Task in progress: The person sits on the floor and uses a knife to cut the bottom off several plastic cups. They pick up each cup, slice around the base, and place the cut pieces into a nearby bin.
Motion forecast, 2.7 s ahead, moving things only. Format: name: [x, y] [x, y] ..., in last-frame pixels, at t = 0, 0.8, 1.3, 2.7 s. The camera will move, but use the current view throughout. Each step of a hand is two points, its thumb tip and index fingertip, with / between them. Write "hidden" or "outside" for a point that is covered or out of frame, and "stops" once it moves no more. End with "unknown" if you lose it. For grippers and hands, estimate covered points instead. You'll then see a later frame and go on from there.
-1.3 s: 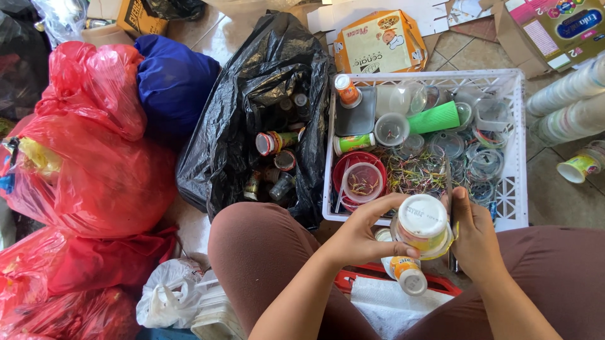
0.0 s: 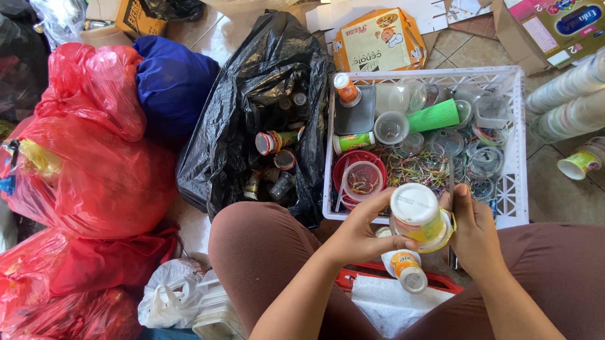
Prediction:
white plastic cup with yellow label: [420, 217] [413, 202] [422, 215] [412, 204]
left hand: [413, 249]/[415, 198] [412, 235]/[407, 183] [421, 246]/[416, 193] [417, 232]/[404, 184]

